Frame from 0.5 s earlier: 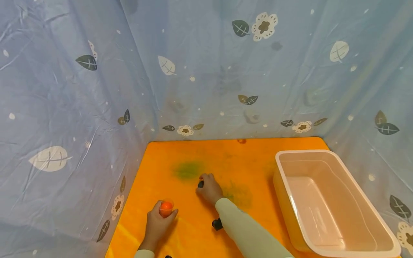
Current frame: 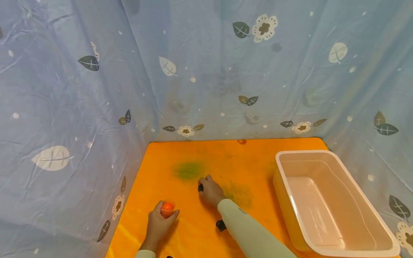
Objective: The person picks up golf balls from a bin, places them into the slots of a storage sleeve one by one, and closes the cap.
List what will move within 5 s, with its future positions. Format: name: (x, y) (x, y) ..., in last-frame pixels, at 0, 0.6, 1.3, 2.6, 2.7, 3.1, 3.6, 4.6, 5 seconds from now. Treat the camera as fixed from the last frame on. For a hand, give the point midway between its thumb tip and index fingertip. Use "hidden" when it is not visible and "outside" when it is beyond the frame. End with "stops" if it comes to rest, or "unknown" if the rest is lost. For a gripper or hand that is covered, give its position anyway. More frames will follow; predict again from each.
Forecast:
clear storage sleeve with orange golf balls: (167, 210) (171, 209) (180, 205) (209, 213) (210, 213) (210, 213) (214, 213) (223, 202) (223, 205)
black round cap: (201, 188) (220, 177) (239, 183) (217, 208) (217, 208) (217, 209) (222, 210) (225, 195) (223, 198)
left hand: (176, 211) (179, 210) (190, 206) (218, 216) (218, 217) (219, 216) (223, 216) (235, 202) (234, 205)
right hand: (199, 189) (217, 179) (236, 184) (214, 212) (214, 212) (214, 213) (218, 215) (246, 204) (248, 207)

